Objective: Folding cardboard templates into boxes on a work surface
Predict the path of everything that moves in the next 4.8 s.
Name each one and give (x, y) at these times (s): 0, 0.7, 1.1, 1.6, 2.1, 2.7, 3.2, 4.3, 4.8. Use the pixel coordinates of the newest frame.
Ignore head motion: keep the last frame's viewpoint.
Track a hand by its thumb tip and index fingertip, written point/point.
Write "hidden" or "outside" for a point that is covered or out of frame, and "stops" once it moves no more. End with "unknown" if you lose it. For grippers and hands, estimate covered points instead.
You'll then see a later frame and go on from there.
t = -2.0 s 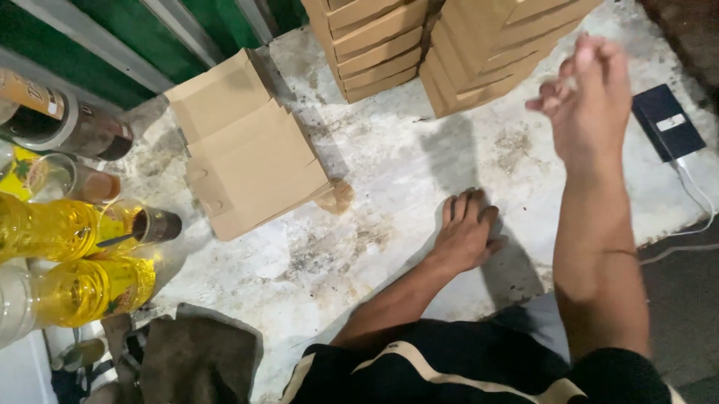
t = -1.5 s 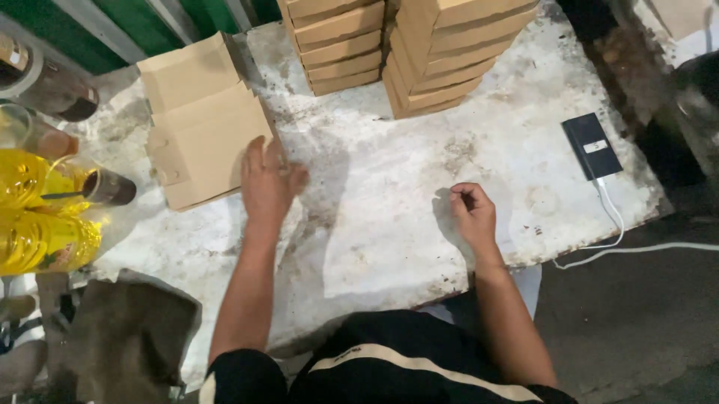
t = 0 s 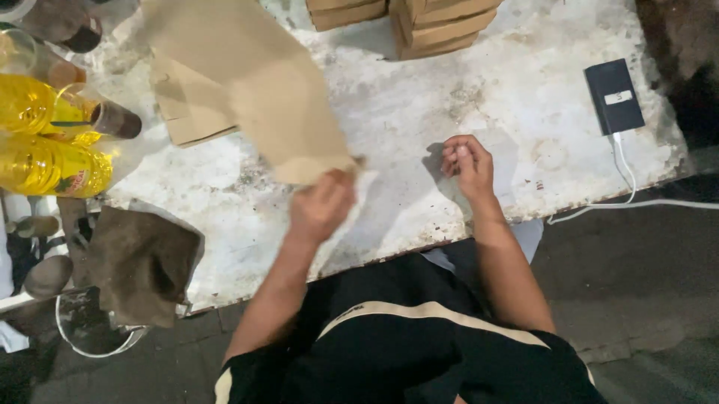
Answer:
brown cardboard box template: (249, 81) (476, 127) (476, 122) (469, 123) (466, 123) (431, 157) (431, 140) (439, 135) (445, 139)
left hand: (351, 186)/(349, 182) (452, 214)/(448, 214) (458, 195)/(458, 198) (459, 192)/(458, 189) (464, 194)/(462, 188) (439, 193)/(442, 178) (405, 201)/(394, 213) (395, 194)/(398, 202) (424, 209)/(417, 203)
right hand: (461, 144)/(446, 144) (501, 199)/(513, 187) (486, 200)/(504, 187) (467, 198)/(486, 186) (467, 205)/(472, 201) (492, 201)/(498, 204) (475, 227)/(489, 190) (439, 221)/(443, 227) (448, 210)/(451, 206)

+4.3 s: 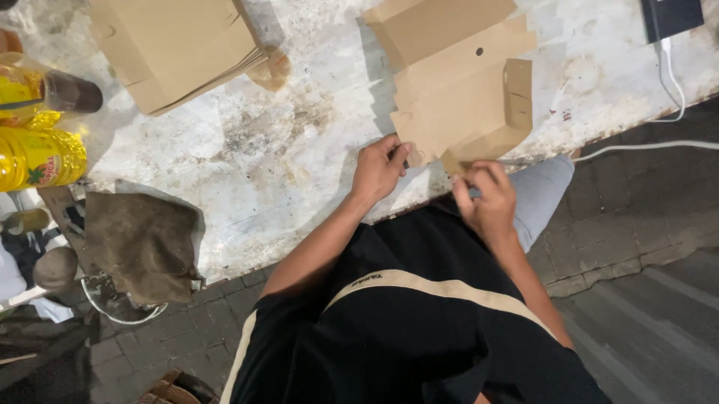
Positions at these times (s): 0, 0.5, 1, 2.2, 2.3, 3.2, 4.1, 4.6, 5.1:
brown cardboard box template: (455, 70) (461, 73) (463, 73) (477, 73) (469, 82) (438, 89) (426, 107) (421, 109) (414, 98)
left hand: (405, 146)/(408, 154) (439, 160)/(430, 153) (441, 155)/(432, 146) (436, 154)/(424, 153) (409, 146)/(399, 146) (485, 107)/(468, 102) (464, 141)/(466, 134) (465, 144)/(468, 140) (454, 135)/(459, 130)
right hand: (457, 173)/(462, 180) (466, 159)/(469, 152) (456, 163)/(459, 149) (435, 182)/(440, 142) (459, 186)/(464, 143) (465, 149)/(505, 102) (480, 130)/(478, 138) (474, 131)/(472, 138) (479, 129)/(468, 124)

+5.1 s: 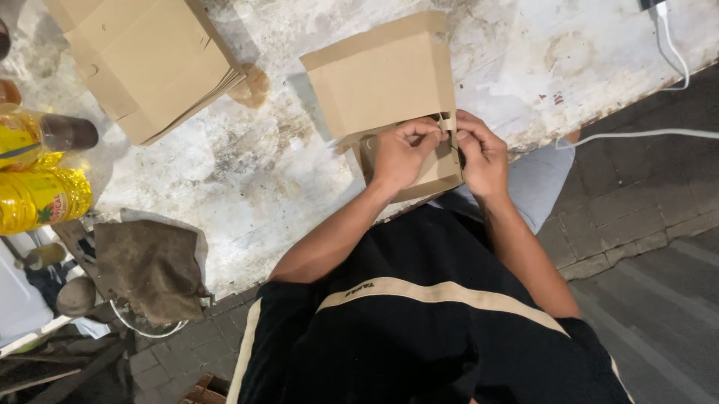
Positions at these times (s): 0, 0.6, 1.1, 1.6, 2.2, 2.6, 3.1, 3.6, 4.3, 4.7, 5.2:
brown cardboard box template: (391, 103) (391, 111) (392, 109) (392, 112) (481, 97) (477, 116) (480, 115) (491, 148) (509, 158) (473, 163) (456, 170)
left hand: (437, 136)/(442, 130) (433, 128)/(431, 125) (434, 128)/(436, 126) (442, 140)/(441, 135) (416, 151)/(381, 96) (445, 161)/(401, 96) (452, 169)/(464, 162) (447, 159)/(445, 146) (469, 169)/(467, 168) (455, 185)/(468, 170) (382, 135)/(399, 113)
right hand: (461, 128)/(450, 123) (451, 140)/(446, 134) (441, 136)/(442, 122) (441, 131)/(435, 129) (503, 106)/(493, 123) (465, 146)/(499, 107) (488, 155)/(505, 139) (482, 150)/(491, 137) (475, 150)/(464, 138) (459, 162)/(463, 156) (496, 175)/(520, 181)

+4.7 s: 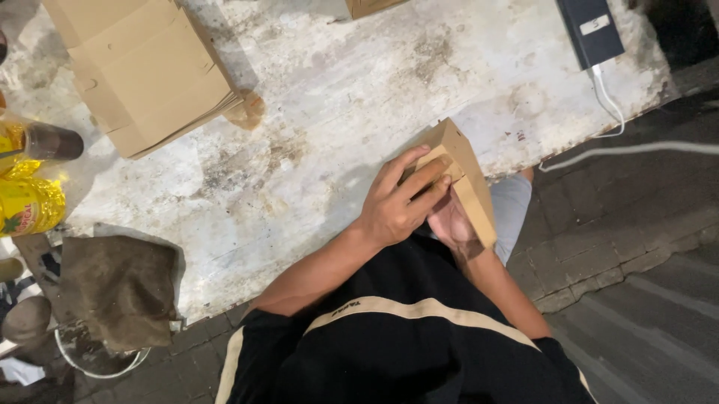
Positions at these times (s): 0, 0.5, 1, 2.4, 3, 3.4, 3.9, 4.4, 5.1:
brown cardboard box template: (455, 177) (439, 185) (451, 189) (396, 136) (395, 131) stops
left hand: (441, 192)/(451, 181) (375, 148)/(390, 131) (395, 169)/(408, 132) (429, 179)/(425, 176) (426, 168)/(425, 168) (422, 163)/(421, 163) (425, 173)/(426, 170) (423, 165)/(424, 163) (441, 190)/(439, 175)
right hand: (441, 179)/(445, 174) (474, 193)/(494, 199) (520, 193)/(492, 158) (439, 187)/(448, 183) (452, 176)/(454, 176) (449, 174)/(454, 173) (436, 173)/(450, 161) (443, 166)/(451, 160) (439, 171)/(448, 158)

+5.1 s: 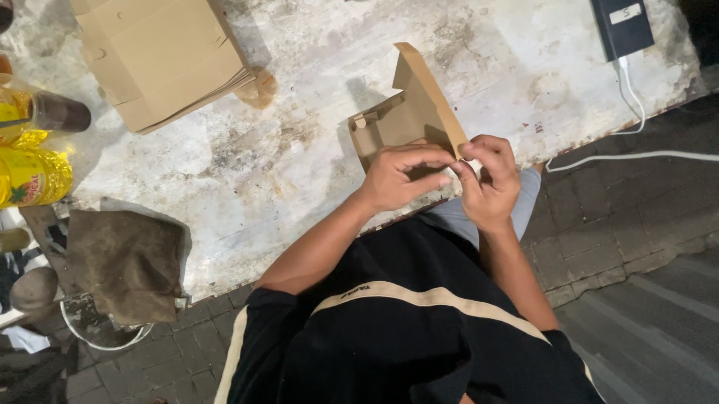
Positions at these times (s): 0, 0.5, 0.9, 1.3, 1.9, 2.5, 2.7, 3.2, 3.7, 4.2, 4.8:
brown cardboard box template: (409, 114) (399, 117) (425, 133) (461, 121) (463, 131) (463, 128) (456, 128) (457, 136) (407, 132) (383, 98) (400, 110)
left hand: (456, 177)/(456, 162) (435, 153)/(443, 149) (386, 110)/(380, 84) (461, 155)/(472, 140) (461, 163)/(465, 160) (464, 158)/(464, 157) (457, 162)/(461, 164) (449, 172)/(453, 171) (388, 124)/(387, 112) (334, 130)/(322, 110) (380, 156)/(385, 137)
right hand: (454, 159)/(466, 145) (456, 151)/(463, 138) (489, 117)/(490, 107) (522, 157)/(494, 146) (492, 160)/(492, 151) (482, 159)/(488, 154) (478, 167)/(483, 163) (476, 171)/(474, 158) (456, 167)/(482, 126) (402, 183)/(435, 136) (400, 162)/(410, 137)

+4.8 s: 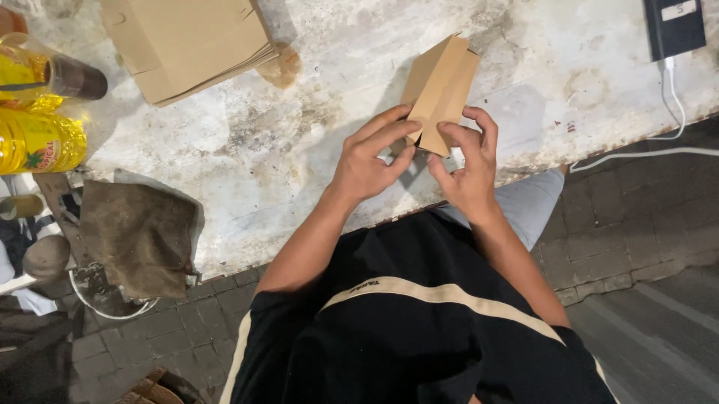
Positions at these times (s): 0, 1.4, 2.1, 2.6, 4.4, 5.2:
brown cardboard box template: (436, 95) (457, 111) (459, 115) (448, 143) hidden hidden
brown cardboard box template: (182, 36) (182, 36) (182, 36) (182, 36) (182, 36) outside
left hand: (410, 143)/(420, 123) (426, 146)/(493, 95) (439, 137)/(496, 90) (425, 172)/(476, 100) outside (239, 42)/(236, 44)
right hand: (429, 151)/(443, 125) (488, 115)/(500, 79) (483, 120)/(488, 103) (472, 150)/(484, 136) (486, 131)/(487, 127) (483, 134)/(484, 132)

